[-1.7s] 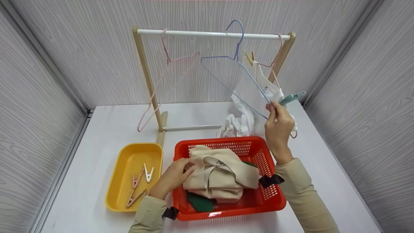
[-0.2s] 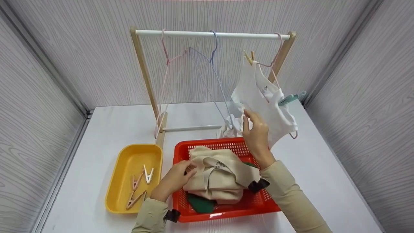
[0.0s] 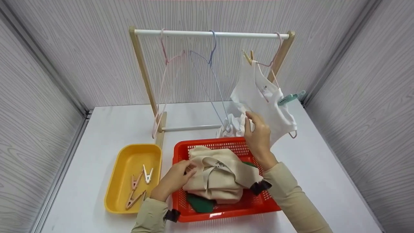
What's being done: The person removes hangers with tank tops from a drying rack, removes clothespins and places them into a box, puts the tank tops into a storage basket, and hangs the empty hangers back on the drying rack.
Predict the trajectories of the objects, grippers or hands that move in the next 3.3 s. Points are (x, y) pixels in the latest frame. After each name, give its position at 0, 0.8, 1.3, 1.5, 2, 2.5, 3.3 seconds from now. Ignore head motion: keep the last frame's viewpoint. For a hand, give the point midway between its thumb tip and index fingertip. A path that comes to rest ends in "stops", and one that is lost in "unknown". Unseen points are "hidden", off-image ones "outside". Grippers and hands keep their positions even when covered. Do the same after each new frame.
pink wire hanger: (271, 71) (271, 71) (271, 71) (270, 71) (270, 71) (269, 71) (263, 65)
white tank top: (257, 104) (257, 104) (257, 104) (257, 108) (257, 107) (256, 107) (245, 101)
yellow clothespin: (249, 58) (249, 58) (249, 58) (249, 58) (249, 58) (248, 57) (238, 47)
teal clothespin: (289, 99) (289, 99) (289, 99) (289, 99) (289, 99) (287, 99) (282, 95)
left hand: (194, 166) (196, 163) (197, 154) (198, 152) (198, 154) (198, 154) (208, 154)
right hand: (243, 113) (268, 112) (285, 106) (285, 106) (282, 109) (281, 110) (275, 107)

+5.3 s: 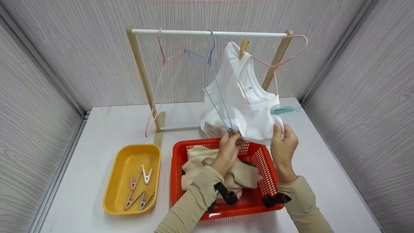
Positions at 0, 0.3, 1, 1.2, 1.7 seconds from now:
pink wire hanger: (270, 72) (274, 77) (277, 94) stops
white tank top: (242, 108) (245, 111) (248, 126) stops
yellow clothespin: (244, 49) (249, 53) (254, 71) stops
teal clothespin: (283, 110) (287, 114) (290, 128) stops
left hand: (238, 126) (237, 125) (248, 157) (245, 160) (230, 149)
right hand: (273, 120) (276, 124) (279, 137) stops

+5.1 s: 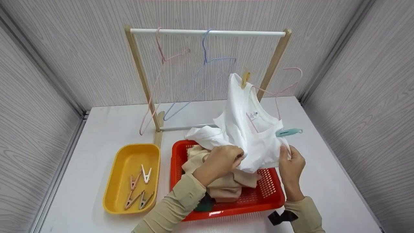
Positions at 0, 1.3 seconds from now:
left hand: (238, 154) (195, 131)

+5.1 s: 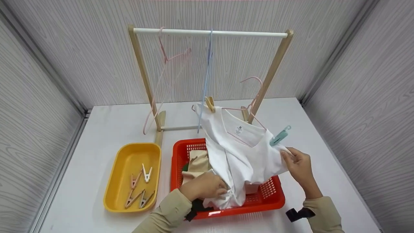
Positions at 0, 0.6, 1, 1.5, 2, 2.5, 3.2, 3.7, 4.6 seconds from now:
pink wire hanger: (246, 115) (242, 120) (237, 127) (230, 130) (225, 130) (227, 131) stops
white tank top: (237, 158) (235, 163) (231, 165) (230, 167) (226, 168) stops
yellow clothespin: (210, 104) (203, 111) (196, 121) (187, 128) (177, 130) (181, 136) (180, 138) stops
teal clothespin: (279, 137) (279, 139) (275, 143) (271, 143) (268, 140) stops
left hand: (224, 188) (205, 143) (190, 133) (178, 129) (175, 132) (176, 138) (178, 137) (180, 134) (179, 138)
right hand: (277, 148) (278, 150) (275, 153) (272, 154) (269, 150) (267, 148) stops

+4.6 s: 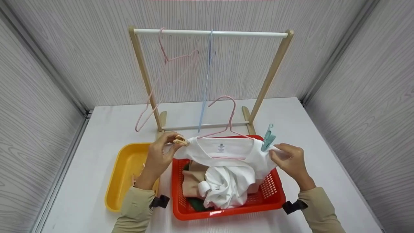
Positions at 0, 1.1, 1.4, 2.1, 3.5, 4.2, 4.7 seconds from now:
yellow clothespin: (180, 140) (159, 134) (154, 138) (143, 147) (141, 160) hidden hidden
left hand: (180, 138) (156, 131) (150, 134) (143, 142) (136, 155) (142, 148) (146, 143)

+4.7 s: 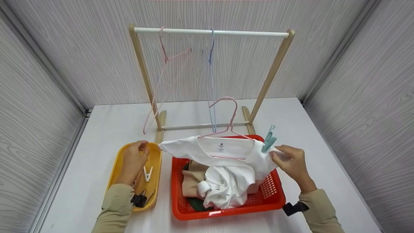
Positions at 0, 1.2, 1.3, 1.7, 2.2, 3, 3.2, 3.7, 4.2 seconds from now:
white tank top: (226, 170) (227, 170) (227, 170) (227, 170) (228, 170) (234, 183) (235, 184) (239, 183) (240, 184)
left hand: (146, 143) (162, 138) (165, 138) (187, 141) (213, 145) (254, 142) (260, 139) (264, 131) (267, 133)

